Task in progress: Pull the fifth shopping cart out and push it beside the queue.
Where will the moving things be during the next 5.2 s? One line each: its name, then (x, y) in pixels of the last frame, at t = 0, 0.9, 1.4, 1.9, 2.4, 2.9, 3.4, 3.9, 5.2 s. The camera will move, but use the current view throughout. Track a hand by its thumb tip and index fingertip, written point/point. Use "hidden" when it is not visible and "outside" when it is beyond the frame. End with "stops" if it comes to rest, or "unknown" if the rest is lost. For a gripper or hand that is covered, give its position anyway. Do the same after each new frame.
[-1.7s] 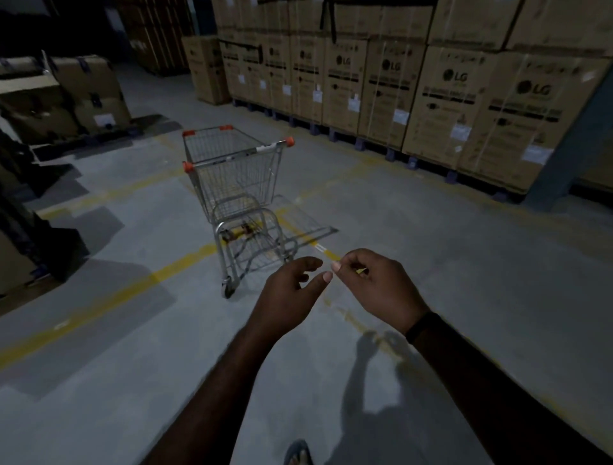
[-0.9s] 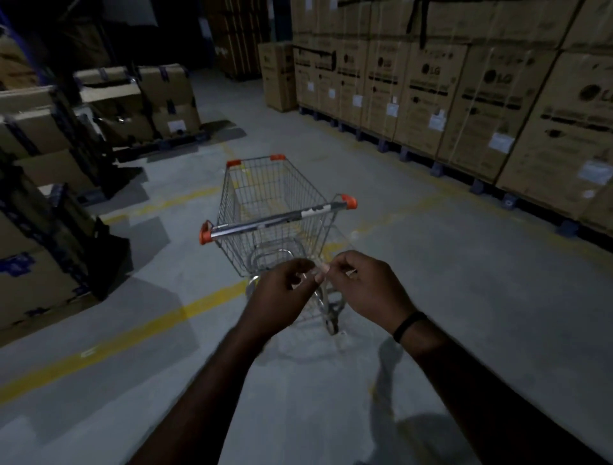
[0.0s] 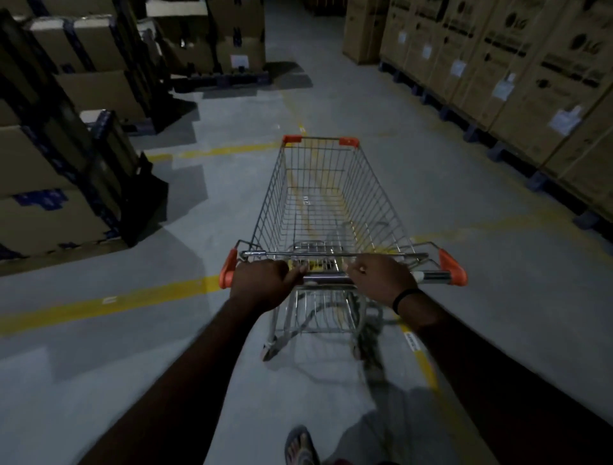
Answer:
wire shopping cart with orange corners: (324, 222) (299, 235) (275, 280) (215, 353) outside outside outside outside hidden
left hand: (304, 266)/(280, 282) (303, 310)/(270, 334) (321, 425)/(283, 453) outside outside unknown
right hand: (345, 265)/(355, 271) (339, 294)/(356, 302) (360, 393)/(367, 370) outside outside outside outside unknown

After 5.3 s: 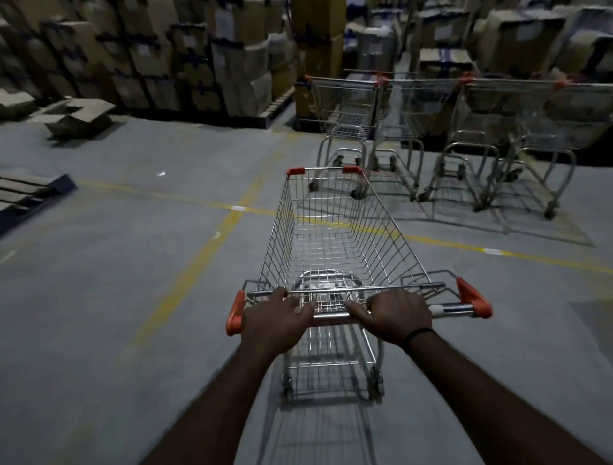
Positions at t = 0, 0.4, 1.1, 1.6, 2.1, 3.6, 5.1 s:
wire shopping cart with orange corners: (331, 249) (304, 196) (261, 137) (257, 112) (254, 95) (259, 66) (256, 57)
left hand: (311, 303)/(305, 303) (294, 240)/(288, 247) (256, 167)/(252, 179) (250, 140)/(246, 149) (245, 120)/(241, 130) (242, 81)/(242, 87) (283, 72)/(286, 71)
right hand: (344, 301)/(378, 313) (319, 233)/(349, 246) (276, 167)/(300, 178) (267, 135)/(287, 146) (259, 113)/(275, 126) (255, 80)/(262, 87) (289, 67)/(292, 74)

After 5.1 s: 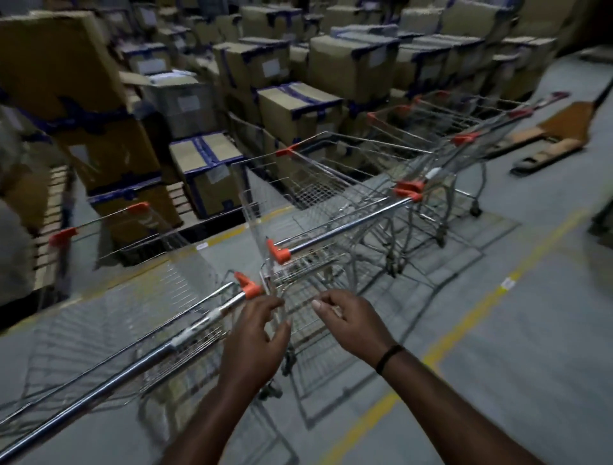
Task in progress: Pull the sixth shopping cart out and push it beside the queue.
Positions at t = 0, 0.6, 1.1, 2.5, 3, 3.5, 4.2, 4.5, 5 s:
wire shopping cart with white-labelled handle: (471, 127) (471, 127) (471, 127) (471, 127) (470, 128) (471, 127) (481, 129) (485, 130) (498, 136)
left hand: (289, 320)/(285, 302) (483, 261)/(474, 251) (540, 199)/(535, 193) (577, 101)/(575, 97) (541, 104)/(524, 114) (549, 101)/(534, 114) (565, 106)/(549, 118) (572, 106)/(553, 121) (597, 110)/(578, 127)
right hand: (314, 300)/(314, 302) (504, 250)/(495, 254) (567, 189)/(558, 200) (596, 96)/(592, 100) (557, 96)/(554, 100) (558, 98)/(558, 101) (583, 94)/(577, 102) (585, 101)/(581, 107) (609, 104)/(603, 111)

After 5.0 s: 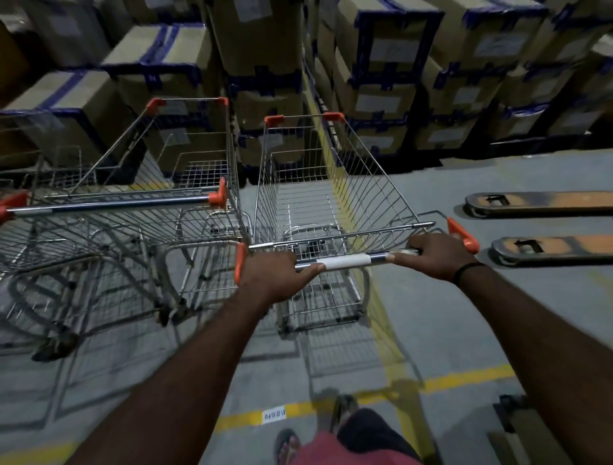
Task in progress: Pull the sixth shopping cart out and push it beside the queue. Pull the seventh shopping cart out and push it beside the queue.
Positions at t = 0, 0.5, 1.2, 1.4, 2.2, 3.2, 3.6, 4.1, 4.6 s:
wire shopping cart with white-labelled handle: (314, 206) (317, 221) (330, 250) (336, 256) (344, 272) (346, 279) (342, 277) (369, 271) (369, 271)
left hand: (323, 262)/(289, 275) (346, 303)/(306, 309) (374, 389)/(322, 396) (375, 412)/(323, 406) outside/(324, 460) outside outside (289, 430)/(277, 425) (68, 387)/(78, 386)
right hand: (391, 257)/(414, 261) (415, 292)/(440, 291) (463, 386)/(490, 377) (469, 411)/(502, 402) outside outside outside (290, 433)/(313, 435) (53, 406)/(97, 410)

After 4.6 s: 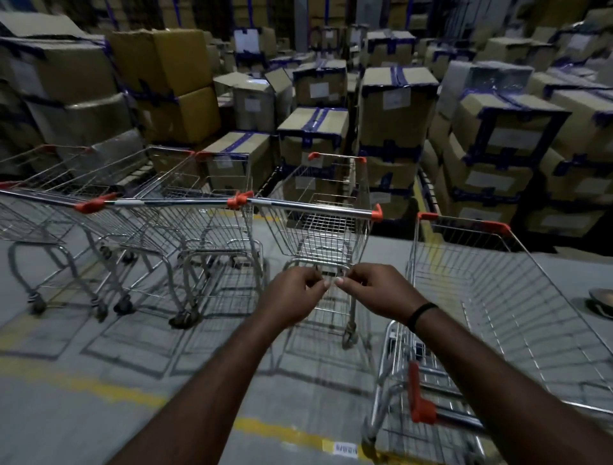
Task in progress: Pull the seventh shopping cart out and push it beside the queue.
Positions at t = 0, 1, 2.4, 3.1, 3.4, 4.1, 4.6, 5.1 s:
wire shopping cart with chrome handle: (324, 213) (322, 197) (327, 225) (307, 248) (306, 254) (303, 268) (298, 273) (294, 279)
left hand: (330, 278)/(323, 285) (295, 199)/(287, 197) (288, 234)/(270, 246) (255, 268)/(244, 279) (249, 280)/(241, 286) (233, 303)/(222, 313) (225, 319)/(210, 321) (221, 324)/(205, 325)
right hand: (335, 278)/(349, 292) (322, 201)/(332, 203) (319, 240)/(346, 261) (301, 275)/(335, 297) (294, 289)/(330, 309) (293, 318)/(317, 332) (287, 326)/(311, 334) (284, 336)/(303, 347)

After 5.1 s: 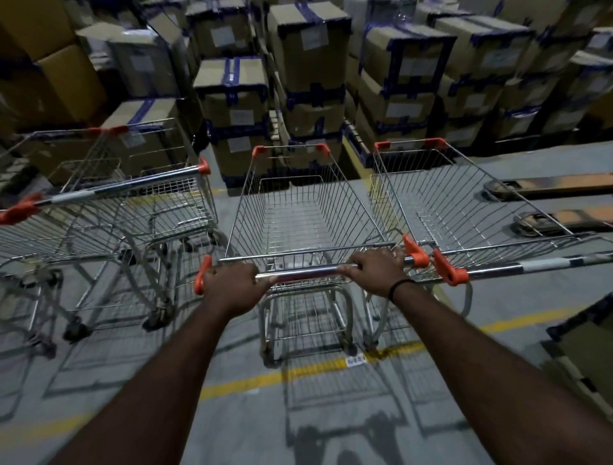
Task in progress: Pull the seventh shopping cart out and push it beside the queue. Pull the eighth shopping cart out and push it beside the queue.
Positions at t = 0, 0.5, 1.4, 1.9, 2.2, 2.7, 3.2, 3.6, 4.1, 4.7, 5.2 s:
wire shopping cart with chrome handle: (301, 225) (300, 228) (300, 233) (299, 233) (299, 234) (297, 237) (301, 238) stops
left hand: (276, 274)/(254, 283) (276, 280)/(256, 291) (279, 293)/(260, 297) (282, 297)/(262, 301) (284, 300)/(264, 302) (287, 305)/(266, 309) (286, 307)/(268, 312) (287, 310)/(268, 313) (275, 309)/(269, 308) (209, 301)/(212, 293) (119, 252)/(123, 251)
right hand: (338, 263)/(349, 269) (340, 270)/(356, 279) (346, 279)/(362, 287) (348, 281)/(365, 289) (351, 283)/(366, 290) (354, 287)/(367, 291) (356, 291)/(372, 296) (357, 292)/(371, 297) (352, 293)/(366, 302) (223, 303)/(238, 293) (132, 247)/(150, 243)

